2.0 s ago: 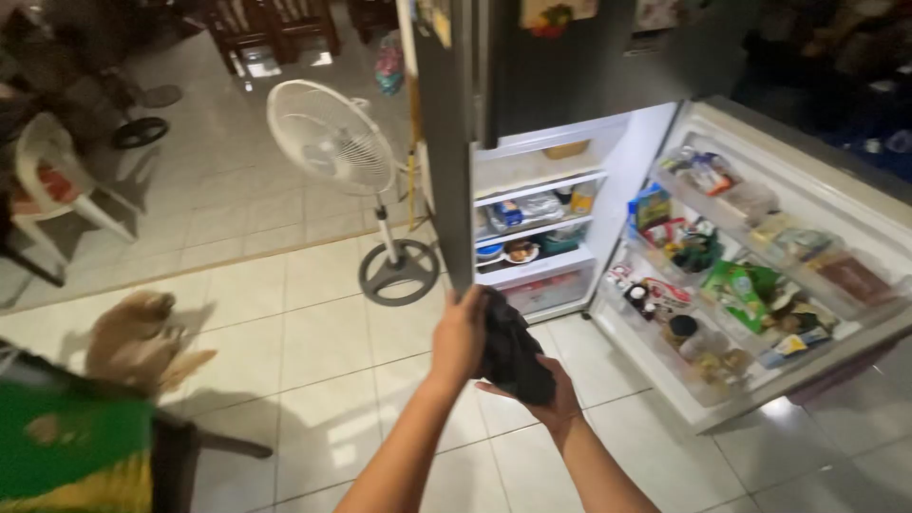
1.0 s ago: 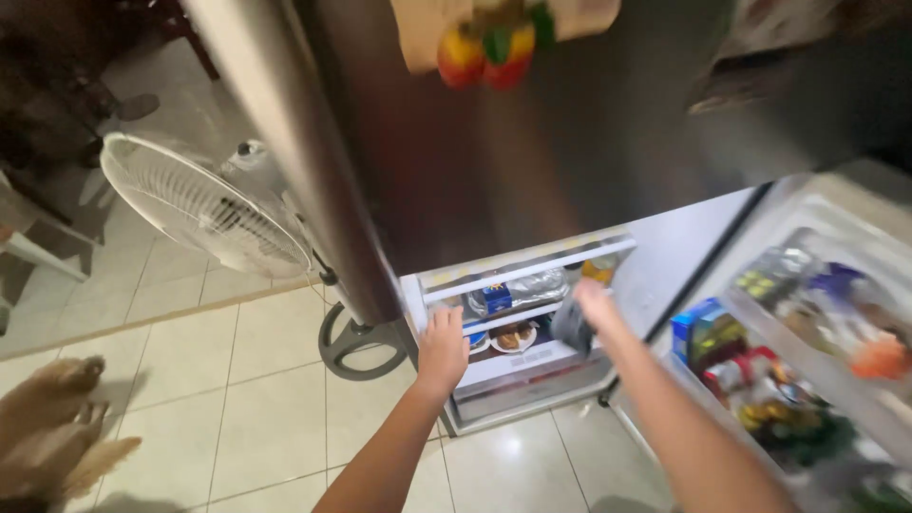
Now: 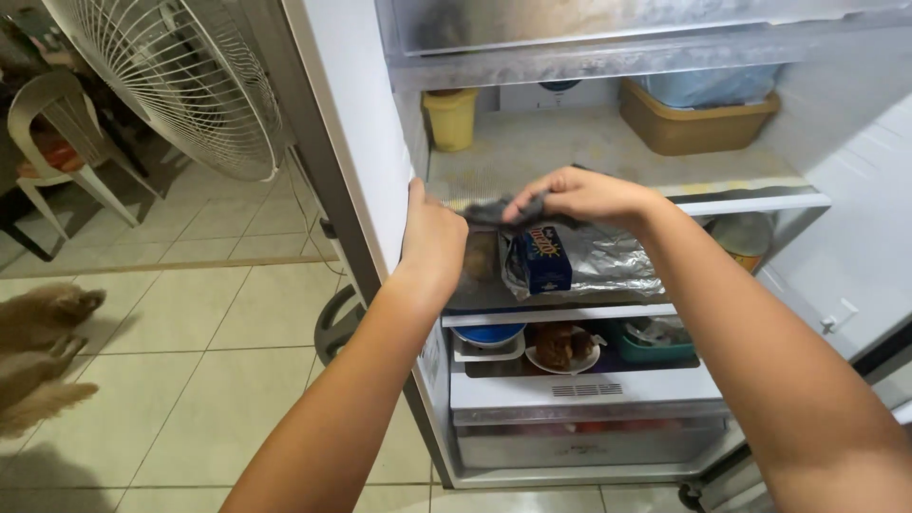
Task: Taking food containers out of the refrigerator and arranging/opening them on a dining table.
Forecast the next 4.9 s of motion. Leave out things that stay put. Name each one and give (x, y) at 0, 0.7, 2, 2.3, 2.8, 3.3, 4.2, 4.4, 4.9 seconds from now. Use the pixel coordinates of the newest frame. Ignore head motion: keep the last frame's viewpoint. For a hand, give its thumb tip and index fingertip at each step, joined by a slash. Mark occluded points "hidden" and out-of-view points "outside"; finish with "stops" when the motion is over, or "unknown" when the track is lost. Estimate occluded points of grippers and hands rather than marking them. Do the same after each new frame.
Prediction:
dark gray cleaning cloth: (499, 214) (521, 178) (485, 269) (729, 231) (674, 226) (580, 177) (512, 212) (497, 259) (570, 180)
yellow-patterned shelf liner: (598, 160) (598, 160) (575, 179) (565, 179) (565, 147) (562, 140) (552, 144) (545, 145) (563, 142)
left hand: (443, 240)/(437, 233) (447, 233)/(444, 225) (442, 229)/(441, 174) (457, 234)/(437, 197) (443, 143)/(448, 137) (458, 133)/(480, 119) (445, 134)/(454, 118) (438, 128)/(445, 125) (438, 124)/(436, 113)
right hand: (539, 210)/(508, 220) (513, 195)/(497, 174) (508, 245)/(486, 226) (756, 200)/(763, 196) (714, 165)/(694, 172) (579, 200)/(576, 179) (441, 221)/(429, 213) (493, 213)/(481, 212) (549, 182)/(548, 165)

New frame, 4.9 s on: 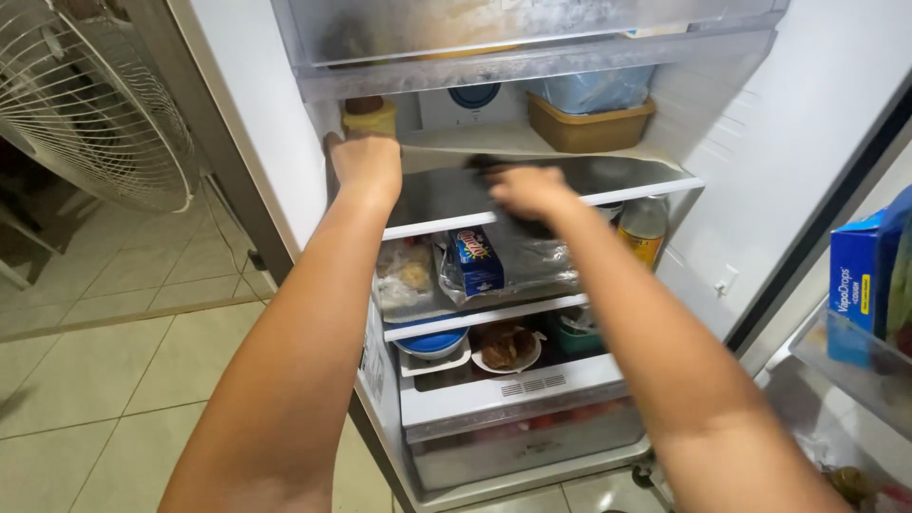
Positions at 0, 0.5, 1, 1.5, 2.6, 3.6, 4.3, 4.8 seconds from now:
dark gray cleaning cloth: (513, 192) (653, 212) (582, 197) (483, 177) (650, 155) (640, 396) (627, 370) (614, 340)
yellow-patterned shelf liner: (499, 144) (495, 144) (484, 159) (503, 149) (538, 144) stops
tan tub with blue bag on top: (591, 114) (591, 114) (591, 114) (591, 114) (591, 114) (622, 105) (626, 117) (623, 118)
left hand: (387, 145)/(384, 136) (388, 164)/(387, 165) (399, 188)/(392, 182) (393, 195)/(393, 187) (396, 199)/(395, 192) (590, 108)/(577, 60) (621, 115)/(578, 76) (616, 142)/(577, 81)
right hand: (494, 195)/(492, 180) (663, 183)/(673, 176) (587, 132)/(581, 125) (495, 191)/(493, 170) (652, 175)/(664, 161) (670, 381)/(662, 363) (662, 351)/(643, 339) (649, 297)/(620, 303)

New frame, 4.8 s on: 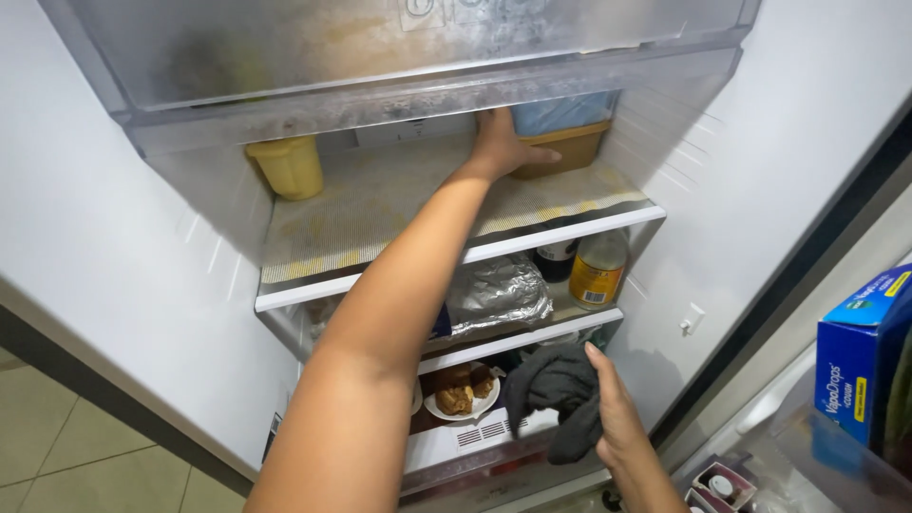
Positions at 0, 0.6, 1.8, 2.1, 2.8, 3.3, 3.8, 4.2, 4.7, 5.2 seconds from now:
dark gray cleaning cloth: (556, 396) (556, 396) (534, 417) (536, 418) (569, 432) (567, 442) (563, 437) (570, 447) stops
blue cheese box: (440, 319) (419, 314) (283, 229) (275, 227) stops
white dish with pastries: (462, 393) (462, 393) (462, 393) (462, 393) (462, 393) (472, 378) (474, 371) (530, 399) (612, 167) (617, 160)
left hand: (555, 157)/(509, 82) (466, 330)/(404, 309) (323, 260)/(260, 235) (321, 253)/(266, 239) (471, 392)/(446, 370) (481, 405)/(450, 372) (486, 395)/(461, 370) (532, 435)/(505, 360) (620, 194)/(584, 145) (634, 179)/(578, 115)
right hand: (594, 346)/(563, 348) (581, 359)/(562, 357) (563, 369)/(545, 366) (561, 370)/(544, 365) (606, 377)/(571, 384) (602, 389)/(574, 396) (595, 387)/(568, 395) (598, 393)/(572, 395) (603, 396)/(568, 410) (598, 398)/(567, 409)

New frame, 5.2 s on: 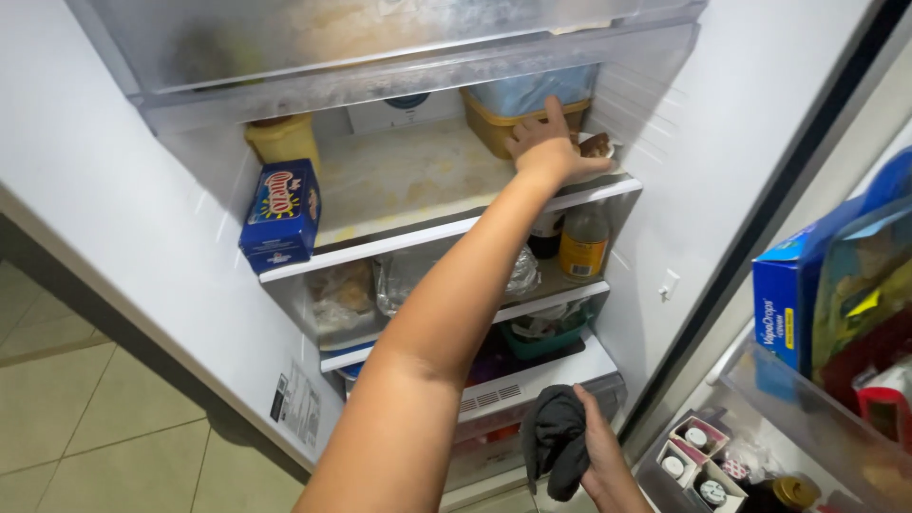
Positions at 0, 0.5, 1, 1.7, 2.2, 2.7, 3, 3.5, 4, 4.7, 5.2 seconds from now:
dark gray cleaning cloth: (556, 439) (542, 445) (538, 473) (528, 393) (528, 383) (531, 478) (537, 495) (543, 492) (545, 494) (540, 388) (525, 434)
white dish with pastries: (593, 148) (553, 159) stops
green basket of bagged vegetables: (546, 332) (546, 332) (546, 332) (555, 328) (542, 327) (541, 386) (550, 407) (560, 409) (560, 413) (551, 331) (558, 326)
clear plastic bag of yellowish produce: (339, 298) (339, 298) (339, 298) (339, 298) (310, 276) (350, 324) (487, 361) (545, 353) (553, 340) (550, 320) (550, 320)
foil-covered tray: (428, 278) (428, 278) (428, 278) (428, 278) (428, 278) (428, 278) (428, 278) (428, 278) (428, 278) (428, 278) (447, 243)
left hand: (610, 167)/(553, 104) (509, 285)/(467, 251) (281, 421)/(278, 419) (352, 404)/(356, 385) (327, 267)/(306, 266) (331, 324)/(330, 324) (442, 341)/(450, 328) (519, 343)/(520, 327) (550, 335)/(519, 318) (351, 261)/(339, 241) (379, 225)/(368, 224)
right hand: (582, 386)/(551, 397) (586, 390)/(541, 400) (585, 440)/(543, 431) (518, 369)/(537, 343) (517, 359)/(538, 347) (521, 457)/(539, 445) (526, 474)/(546, 460) (533, 471)/(553, 459) (535, 469)/(556, 459) (526, 366)/(553, 335) (520, 382)/(515, 384)

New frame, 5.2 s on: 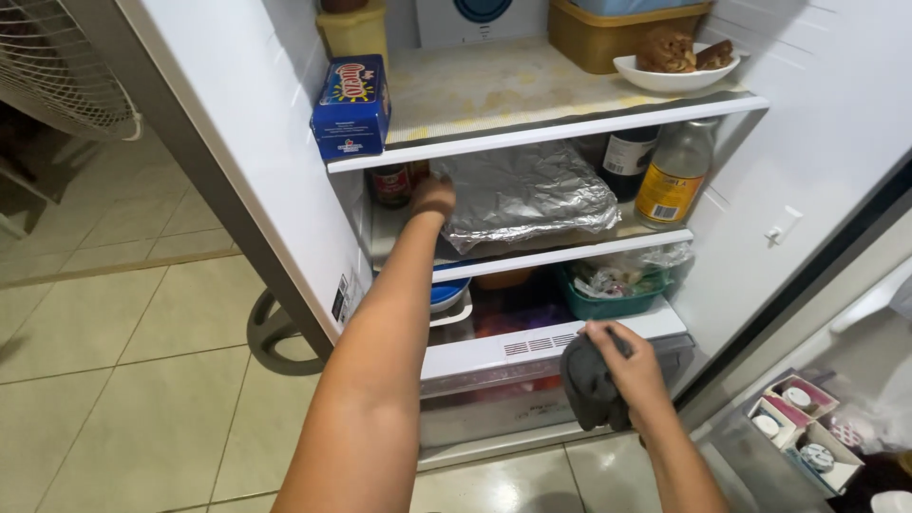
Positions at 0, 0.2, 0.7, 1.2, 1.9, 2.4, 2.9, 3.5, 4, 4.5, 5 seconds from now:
dark gray cleaning cloth: (591, 379) (576, 305) (581, 278) (594, 370) (600, 416) (605, 435) (612, 435) (618, 426) (617, 430) (598, 401) (566, 319)
foil-covered tray: (524, 194) (521, 194) (525, 203) (540, 265) (547, 299) (548, 312) (552, 304) (564, 297) (558, 300) (542, 281) (516, 240)
red and yellow sauce pouch: (419, 171) (419, 171) (419, 171) (419, 171) hidden hidden (414, 204) (402, 201) (400, 201) (406, 200) (424, 206)
left hand: (451, 178)/(439, 178) (449, 185)/(436, 190) (447, 209)/(440, 212) (447, 265)/(443, 269) (468, 144)/(461, 131) (481, 150)/(474, 135) (463, 208)/(429, 182) (407, 240)/(368, 202) (408, 233)/(369, 202) (393, 236)/(371, 208) (450, 270)/(447, 282)
right hand: (592, 329)/(584, 333) (600, 237)/(577, 260) (605, 225)/(593, 226) (623, 318)/(609, 319) (638, 375)/(619, 369) (650, 395)/(634, 385) (651, 386)/(630, 380) (655, 375)/(634, 371) (652, 381)/(633, 376) (628, 350)/(614, 352) (589, 272)/(574, 277)

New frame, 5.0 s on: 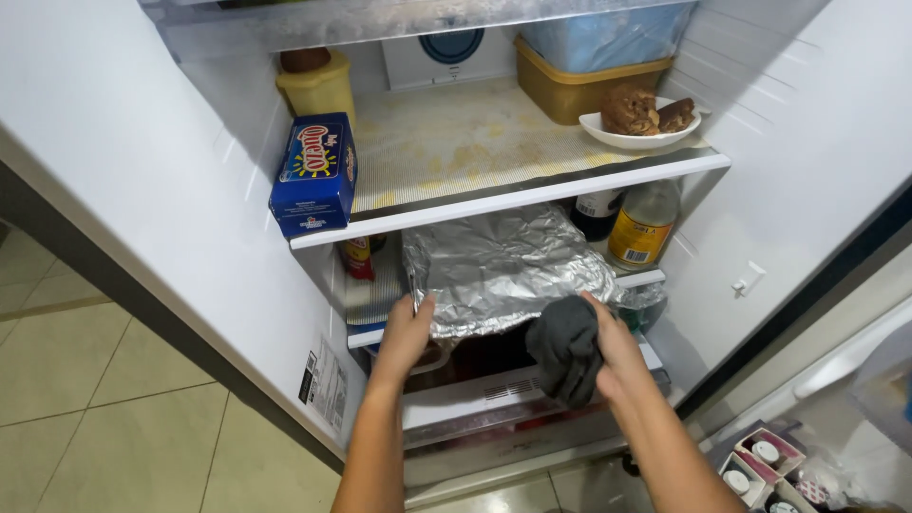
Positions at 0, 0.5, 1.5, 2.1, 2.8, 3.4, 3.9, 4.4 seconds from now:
dark gray cleaning cloth: (564, 348) (568, 344) (530, 314) (534, 309) (537, 315) (551, 315) stops
foil-covered tray: (506, 268) (503, 249) (591, 280) stops
clear crisper drawer: (506, 439) (506, 439) (506, 439) (561, 422) (583, 449) (594, 444) (594, 444) (603, 435)
left hand: (431, 295)/(429, 306) (428, 255)/(430, 260) (395, 447)/(419, 417) (512, 416)/(496, 403) (542, 489)/(549, 485) (675, 416)/(666, 381) (545, 472)/(537, 470) (567, 435)/(588, 434)
right hand: (589, 294)/(571, 299) (586, 288)/(564, 298) (529, 324)/(535, 316) (532, 322)/(531, 301) (544, 315)/(531, 297) (551, 321)/(532, 298) (552, 339)/(536, 312) (570, 331)/(537, 310)

